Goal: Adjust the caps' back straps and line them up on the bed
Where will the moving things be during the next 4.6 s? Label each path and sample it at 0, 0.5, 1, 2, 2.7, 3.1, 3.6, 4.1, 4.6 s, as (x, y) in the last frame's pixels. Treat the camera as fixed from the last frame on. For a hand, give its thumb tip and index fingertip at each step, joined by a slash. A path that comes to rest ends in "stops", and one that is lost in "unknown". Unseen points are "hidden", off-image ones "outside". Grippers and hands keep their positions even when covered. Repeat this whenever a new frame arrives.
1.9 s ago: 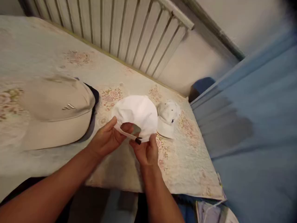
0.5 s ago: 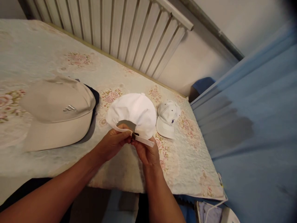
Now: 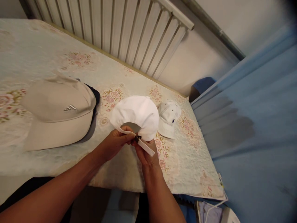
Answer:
left hand: (135, 135)/(132, 138) (136, 136)/(132, 140) (127, 129)/(136, 128) (136, 139)/(134, 139) (135, 136)/(132, 139) (137, 139)/(131, 139) (136, 137)/(132, 138) (123, 124)/(134, 125) (117, 119)/(129, 123)
right hand: (136, 138)/(138, 135) (136, 139)/(138, 135) (142, 138)/(144, 135) (138, 138)/(140, 138) (137, 137)/(137, 141) (134, 138)/(135, 141) (133, 140)/(136, 140) (142, 135)/(143, 134) (146, 136)/(146, 128)

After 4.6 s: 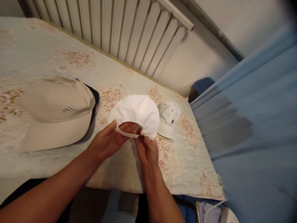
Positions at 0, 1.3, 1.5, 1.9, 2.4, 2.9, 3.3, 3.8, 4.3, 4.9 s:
white cap with black CK logo: (135, 115) (128, 118) (129, 118) (130, 117) (134, 121) (136, 119) (135, 119) (136, 116) (136, 117) (136, 136)
left hand: (117, 119)/(129, 123) (136, 143)/(139, 138) (132, 135)/(137, 137) (129, 133)/(130, 137) (122, 125)/(126, 118) (125, 128)/(127, 114) (124, 124)/(125, 111) (130, 130)/(133, 115) (122, 123)/(125, 113) (120, 120)/(132, 118)
right hand: (145, 136)/(146, 129) (144, 137)/(143, 126) (144, 136)/(144, 125) (148, 133)/(148, 125) (157, 131)/(153, 125) (146, 134)/(149, 125) (150, 133)/(151, 124) (148, 135)/(153, 123) (177, 134)/(160, 123) (159, 132)/(148, 128)

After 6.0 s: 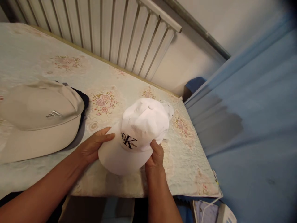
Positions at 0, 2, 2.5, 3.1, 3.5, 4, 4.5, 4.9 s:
white cap with black CK logo: (137, 133) (142, 139) (145, 143) (145, 143) (143, 133) (143, 119) (127, 126) (119, 124)
right hand: (151, 140)/(149, 129) (124, 167)/(131, 153) (117, 172)/(125, 158) (125, 159)/(129, 150) (122, 157)/(125, 145) (138, 141)/(136, 134) (141, 135)/(140, 128) (131, 138)/(130, 135)

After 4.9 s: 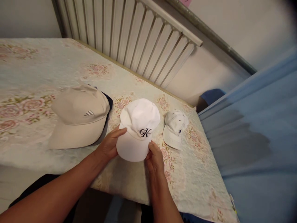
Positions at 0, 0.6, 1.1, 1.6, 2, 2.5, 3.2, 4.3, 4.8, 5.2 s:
white cap with black CK logo: (139, 128) (135, 125) (134, 125) (134, 125) (135, 126) (139, 123) (141, 125) (149, 137) (157, 164) (168, 182)
left hand: (130, 131)/(132, 120) (126, 123)/(131, 120) (125, 122)/(130, 118) (123, 120)/(132, 116) (129, 124)/(138, 119) (129, 125)/(132, 116) (135, 136)/(141, 128) (137, 146)/(145, 140) (151, 195)/(155, 178) outside/(170, 209)

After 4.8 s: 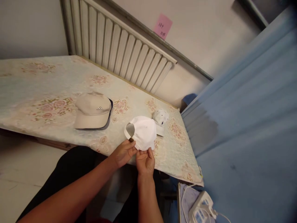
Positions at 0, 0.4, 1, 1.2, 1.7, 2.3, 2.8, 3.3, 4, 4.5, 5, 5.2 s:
white cap with black CK logo: (142, 133) (147, 139) (147, 140) (150, 141) (150, 141) (152, 139) (150, 139) (150, 139) (151, 140) (155, 144) (157, 149) (157, 151)
left hand: (138, 141)/(140, 137) (145, 151)/(146, 147) (144, 153)/(146, 148) (140, 148)/(143, 142) (132, 138)/(137, 135) (134, 140)/(137, 136) (133, 139)/(135, 136) (132, 140)/(134, 137) (131, 139)/(135, 138) (137, 145)/(140, 141) (141, 148)/(144, 145) (138, 145)/(142, 142)
right hand: (149, 146)/(148, 143) (150, 153)/(148, 150) (150, 155)/(150, 151) (152, 155)/(153, 153) (157, 157)/(159, 154) (165, 156)/(163, 151) (166, 154)/(162, 150) (159, 158)/(158, 150) (163, 156)/(162, 154) (169, 160)/(164, 154) (155, 160)/(155, 161) (157, 163)/(158, 164)

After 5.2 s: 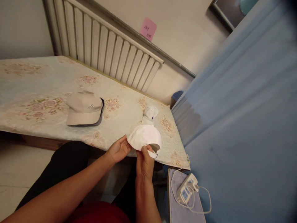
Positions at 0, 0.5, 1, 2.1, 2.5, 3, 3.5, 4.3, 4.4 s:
white cap with black CK logo: (145, 138) (144, 136) (139, 134) (133, 132) (136, 135) (134, 139) (136, 139) (133, 135) (133, 134)
left hand: (128, 136)/(132, 133) (122, 138)/(125, 139) (122, 144)/(120, 136) (127, 140)/(128, 136) (123, 142)/(122, 147) (129, 147)/(131, 142) (138, 152)/(136, 149) (140, 143)/(139, 141) (139, 141)/(139, 139)
right hand: (143, 146)/(145, 148) (147, 143)/(149, 143) (149, 130)/(152, 130) (136, 155)/(137, 147) (140, 153)/(142, 147) (142, 154)/(142, 148) (149, 152)/(147, 148) (147, 144)/(146, 142) (146, 143)/(145, 141)

